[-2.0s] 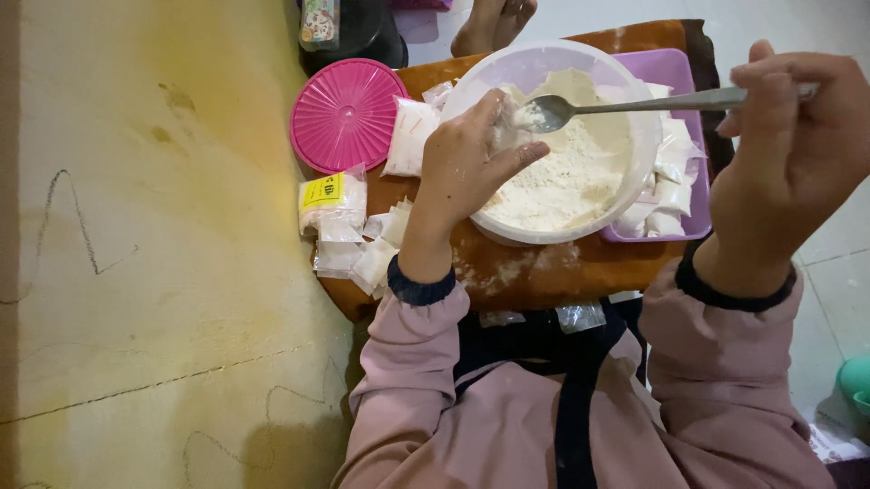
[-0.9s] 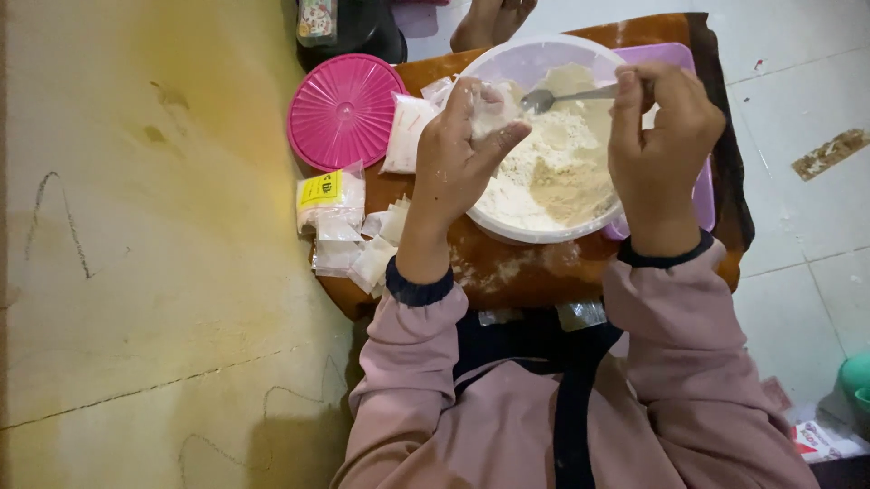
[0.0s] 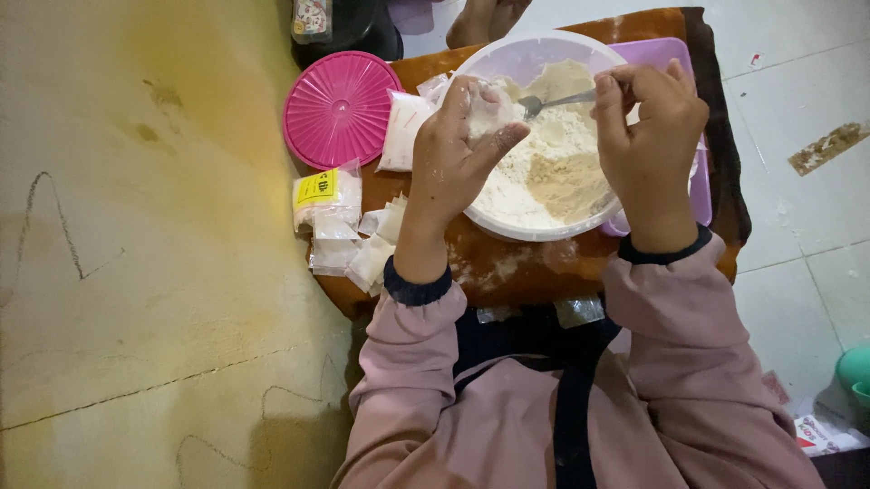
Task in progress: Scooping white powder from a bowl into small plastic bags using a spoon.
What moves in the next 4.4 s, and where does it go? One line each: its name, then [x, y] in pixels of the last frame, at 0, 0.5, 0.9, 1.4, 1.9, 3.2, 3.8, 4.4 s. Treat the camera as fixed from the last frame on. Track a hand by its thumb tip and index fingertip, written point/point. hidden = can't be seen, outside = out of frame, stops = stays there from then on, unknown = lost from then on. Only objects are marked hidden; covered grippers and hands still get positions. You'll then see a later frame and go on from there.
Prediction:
long metal spoon: [574, 99] [579, 96] [614, 85] [668, 78] [629, 112] [564, 99] [561, 105] [560, 106]
left hand: [527, 129]/[494, 105] [529, 130]/[495, 110] [536, 137]/[501, 111] [543, 146]/[511, 121] [542, 147]/[504, 98] [542, 142]/[508, 111] stops
right hand: [602, 78]/[598, 87] [621, 69]/[617, 77] [701, 52]/[689, 57] [828, 47]/[811, 44] [742, 79]/[724, 84] [586, 79]/[588, 86] [578, 96]/[576, 89] [574, 94]/[575, 93]

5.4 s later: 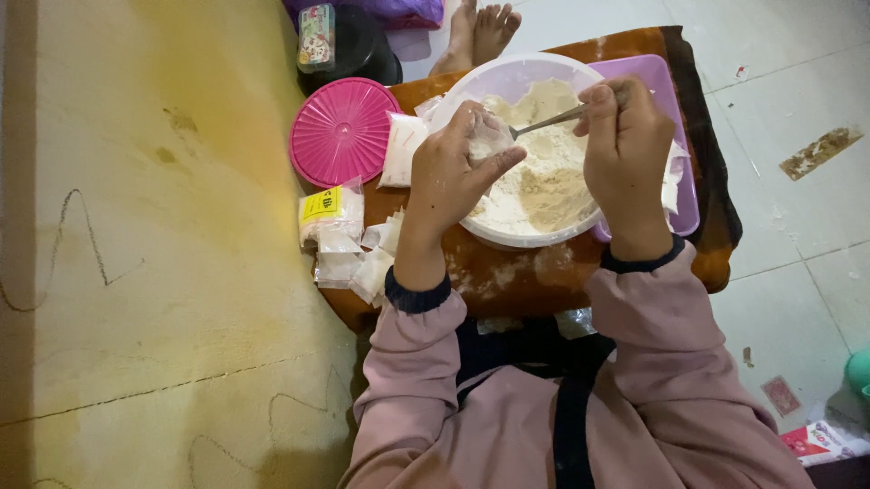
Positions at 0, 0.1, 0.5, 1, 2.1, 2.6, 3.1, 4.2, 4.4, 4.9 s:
long metal spoon: [560, 117] [561, 116] [571, 104] [589, 89] [546, 152] [562, 95] [553, 103] [591, 91] [627, 82] [623, 107]
small clear plastic bag: [489, 139] [488, 138] [480, 133] [473, 131] [485, 136] [471, 130] [475, 132] [480, 136] [490, 136] [492, 138]
left hand: [524, 151]/[491, 124] [524, 152]/[494, 128] [517, 145]/[483, 125] [513, 142]/[481, 124] [527, 154]/[489, 119] [505, 134]/[481, 115] [517, 145]/[478, 128] [523, 150]/[480, 132] [526, 151]/[479, 113] [529, 156]/[488, 121]
right hand: [598, 87]/[583, 99] [602, 88]/[586, 99] [634, 84]/[616, 90] [674, 81]/[658, 80] [598, 155]/[592, 173] [598, 75]/[589, 86] [576, 87]/[575, 87] [670, 60]/[655, 68] [746, 48]/[722, 56] [733, 67]/[706, 80]

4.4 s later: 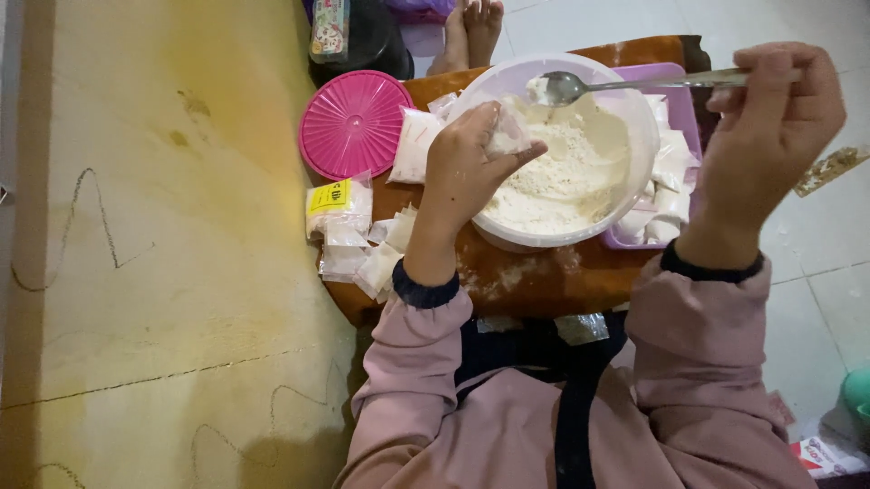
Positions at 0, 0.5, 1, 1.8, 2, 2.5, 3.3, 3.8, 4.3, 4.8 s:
long metal spoon: [650, 83] [646, 107] [583, 148] [571, 111] [571, 119] [572, 115] [569, 121] [573, 117] stops
left hand: [543, 148]/[496, 108] [546, 153]/[505, 116] [544, 153]/[503, 106] [534, 146]/[494, 99] [529, 148]/[496, 100] [539, 145]/[512, 122] [538, 147]/[509, 131] stops
right hand: [774, 52]/[749, 60] [764, 70]/[734, 83] [642, 157]/[640, 171] [613, 91]/[605, 97] [607, 94]/[600, 99] [612, 88]/[608, 94] [604, 94]/[601, 100] [621, 87]/[614, 98] [622, 87]/[618, 98] [629, 86]/[622, 96]

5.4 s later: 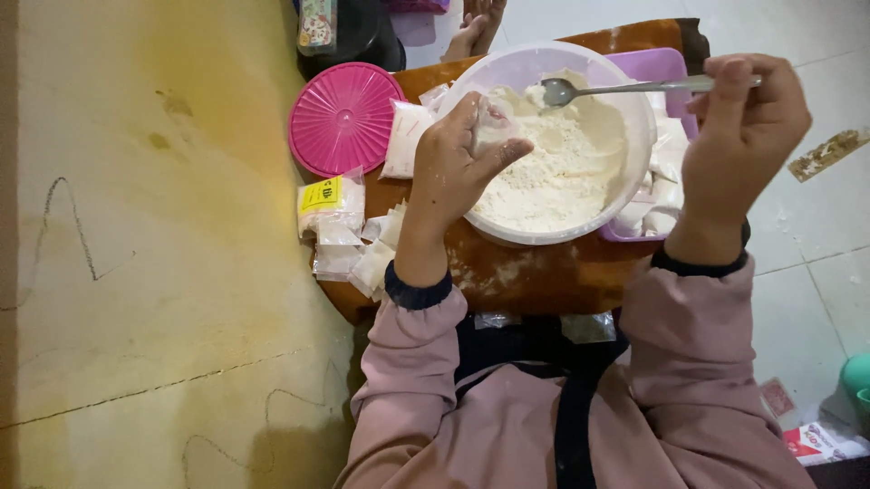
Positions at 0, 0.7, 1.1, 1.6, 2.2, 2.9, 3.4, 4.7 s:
long metal spoon: [642, 87] [651, 94] [587, 142] [593, 87] [556, 109] [565, 108] [579, 99] [646, 96]
left hand: [531, 145]/[496, 130] [536, 151]/[490, 101] [539, 150]/[491, 101] [538, 151]/[500, 116] [537, 154]/[497, 115] [538, 156]/[495, 113] [540, 155]/[501, 127] [539, 156]/[490, 106]
right hand: [736, 60]/[716, 69] [792, 60]/[769, 66] [644, 151]/[654, 164] [647, 65]/[641, 73] [589, 88]/[586, 96] [614, 77]/[612, 89] [639, 73]/[632, 88] [790, 47]/[770, 57]

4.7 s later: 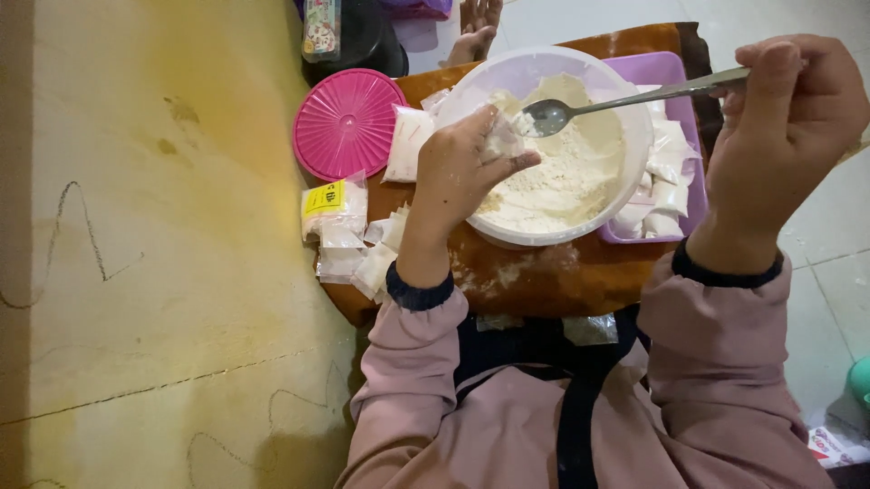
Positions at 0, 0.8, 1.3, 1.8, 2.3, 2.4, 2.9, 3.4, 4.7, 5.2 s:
long metal spoon: [642, 98] [613, 126] [559, 115] [556, 115] [562, 116] [562, 120] [569, 121] [573, 118] [611, 107] [567, 114]
left hand: [537, 158]/[489, 110] [532, 152]/[493, 104] [537, 159]/[493, 109] [542, 159]/[494, 110] [545, 157]/[489, 101] [543, 157]/[488, 100] [538, 153]/[486, 102] [539, 152]/[486, 102] [521, 144]/[494, 123] [522, 147]/[492, 107]
right hand: [781, 48]/[762, 58] [719, 151]/[713, 145] [595, 85]/[595, 93] [576, 98]/[577, 97] [586, 93]/[591, 103] [591, 92]/[591, 104] [601, 90]/[597, 101] [617, 84]/[607, 104] [648, 74]/[651, 79] [587, 102]/[593, 104]

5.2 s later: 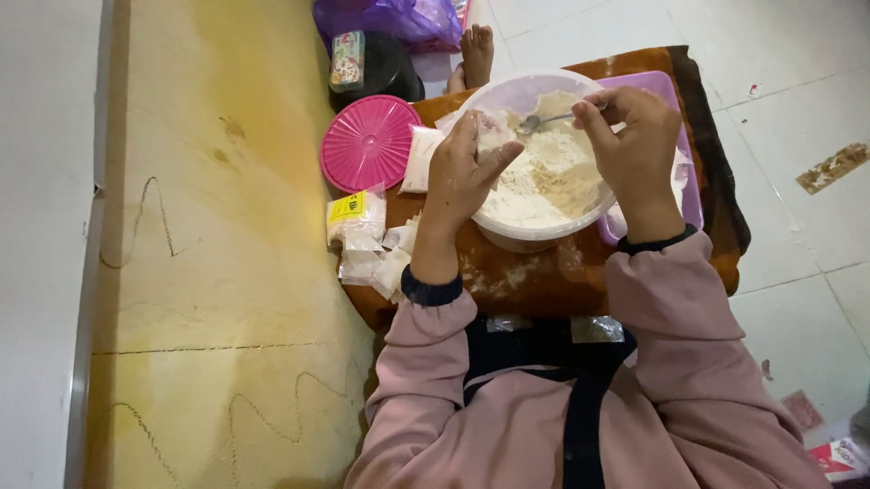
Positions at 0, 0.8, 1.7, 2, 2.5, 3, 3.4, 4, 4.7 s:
long metal spoon: [560, 117] [578, 111] [612, 108] [566, 140] [597, 107] [548, 135] hidden hidden hidden
small clear plastic bag: [493, 134] [496, 134] [509, 145] [502, 149] [500, 144] [508, 142] [524, 145] [537, 152] [535, 149]
left hand: [520, 143]/[494, 113] [521, 145]/[495, 134] [534, 166]/[499, 142] [533, 163]/[501, 142] [528, 158]/[499, 145] [533, 153]/[503, 136] [538, 151]/[513, 138] [551, 153]/[525, 139] [524, 123]/[515, 139]
right hand: [577, 106]/[583, 106] [631, 89]/[631, 98] [698, 56]/[688, 70] [609, 118]/[611, 134] [671, 83]/[657, 90] [562, 123]/[566, 122] [531, 144]/[548, 132] [557, 122]/[558, 131] [555, 128]/[558, 133]

